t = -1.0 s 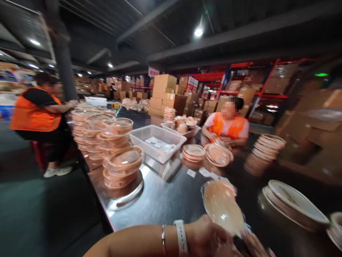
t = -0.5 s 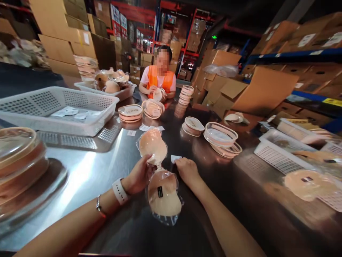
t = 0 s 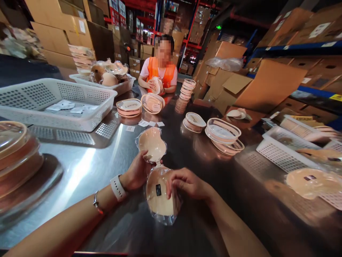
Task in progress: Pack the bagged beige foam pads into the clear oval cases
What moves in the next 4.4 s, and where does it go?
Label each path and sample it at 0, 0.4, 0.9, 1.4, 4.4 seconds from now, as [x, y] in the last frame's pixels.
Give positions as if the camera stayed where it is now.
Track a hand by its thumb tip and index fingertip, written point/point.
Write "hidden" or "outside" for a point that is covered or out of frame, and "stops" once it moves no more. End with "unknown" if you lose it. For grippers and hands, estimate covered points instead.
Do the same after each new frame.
bagged pair of beige foam pads: [158, 175] [158, 172] [161, 184] [155, 180] [194, 143]
clear oval case with beige trim: [222, 131] [222, 131] [222, 131] [222, 131] [164, 151]
small white paper label: [176, 154] [176, 154] [177, 153] [152, 152] hidden
left hand: [150, 152]/[160, 156] [153, 153]/[162, 158] [167, 173]/[168, 167] [159, 156]/[159, 159] [156, 156]/[157, 143]
right hand: [172, 181]/[169, 190] [176, 173]/[172, 180] [186, 162]/[183, 157] [161, 176]/[154, 174] [202, 145]/[192, 140]

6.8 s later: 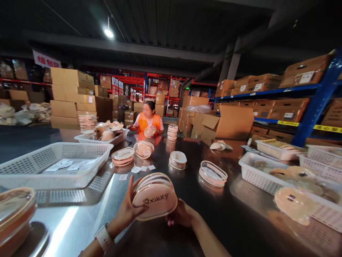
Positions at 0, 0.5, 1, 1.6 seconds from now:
clear oval case with beige trim: [155, 197] [150, 190] [153, 198] [150, 198]
left hand: [146, 203]/[132, 175] [147, 202]/[144, 182] [141, 206]/[133, 185] [139, 201]/[136, 186]
right hand: [166, 194]/[164, 214] [168, 189]/[167, 201] [177, 188]/[179, 201] [168, 194]/[170, 206]

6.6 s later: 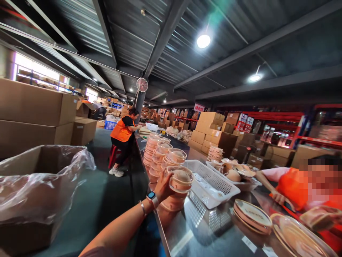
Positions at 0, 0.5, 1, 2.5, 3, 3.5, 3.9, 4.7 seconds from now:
clear oval case with beige trim: [180, 179] [180, 178] [187, 180] stops
left hand: [173, 191]/[173, 174] [171, 183]/[174, 168] outside outside outside outside outside outside

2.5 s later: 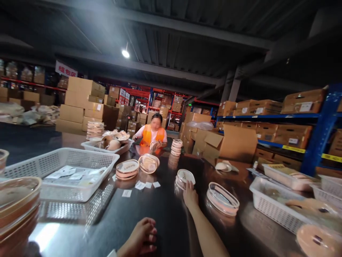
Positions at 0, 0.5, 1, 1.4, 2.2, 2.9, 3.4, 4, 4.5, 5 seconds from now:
clear oval case with beige trim: [185, 179] [182, 202] [154, 207] [159, 207] [160, 219] [155, 215] [153, 217] [161, 210] [158, 222] [161, 233]
bagged pair of beige foam pads: hidden hidden [151, 213] [158, 211] [158, 227] [153, 223] [151, 219] [160, 215] [156, 224] [160, 234]
left hand: [155, 227]/[152, 224] [156, 225]/[149, 217] [155, 217]/[147, 199] [156, 220]/[145, 195] [151, 237]/[146, 198] unknown
right hand: [186, 192]/[186, 182] [187, 208]/[191, 208] unknown

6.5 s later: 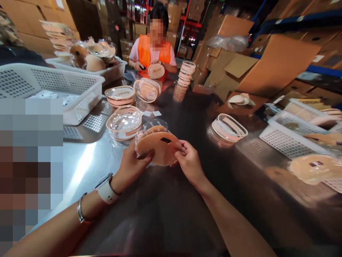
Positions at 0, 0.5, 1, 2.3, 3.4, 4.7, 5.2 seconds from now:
bagged pair of beige foam pads: [157, 146] [155, 143] [158, 153] [166, 156] [166, 169] [167, 175] [165, 168]
left hand: [153, 150]/[147, 136] [149, 145]/[147, 143] [154, 150]/[152, 152] [153, 145]/[151, 159] [156, 158]/[158, 153] [157, 161]/[158, 163] [154, 154]/[156, 152]
right hand: [173, 151]/[173, 143] [159, 165]/[157, 160] [155, 167]/[157, 172] [175, 146]/[175, 141] [168, 154]/[165, 159] [164, 161]/[167, 164] [165, 169]/[161, 170]

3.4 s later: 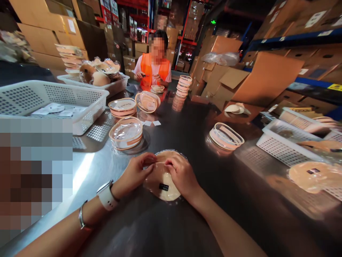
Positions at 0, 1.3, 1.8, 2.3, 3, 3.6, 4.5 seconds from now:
bagged pair of beige foam pads: [166, 177] [166, 184] [165, 176] [161, 179] [161, 174] [162, 177] [163, 188]
left hand: [156, 166]/[157, 161] [157, 170]/[157, 172] [154, 162]/[156, 161] [154, 159]/[156, 159] [158, 166]/[163, 156] [160, 168]/[161, 163] [161, 167]/[159, 176]
right hand: [167, 163]/[165, 167] [163, 169]/[166, 172] [164, 177]/[160, 178] [164, 183]/[160, 185] [172, 160]/[171, 164] [157, 177]/[158, 167] [168, 163]/[169, 163]

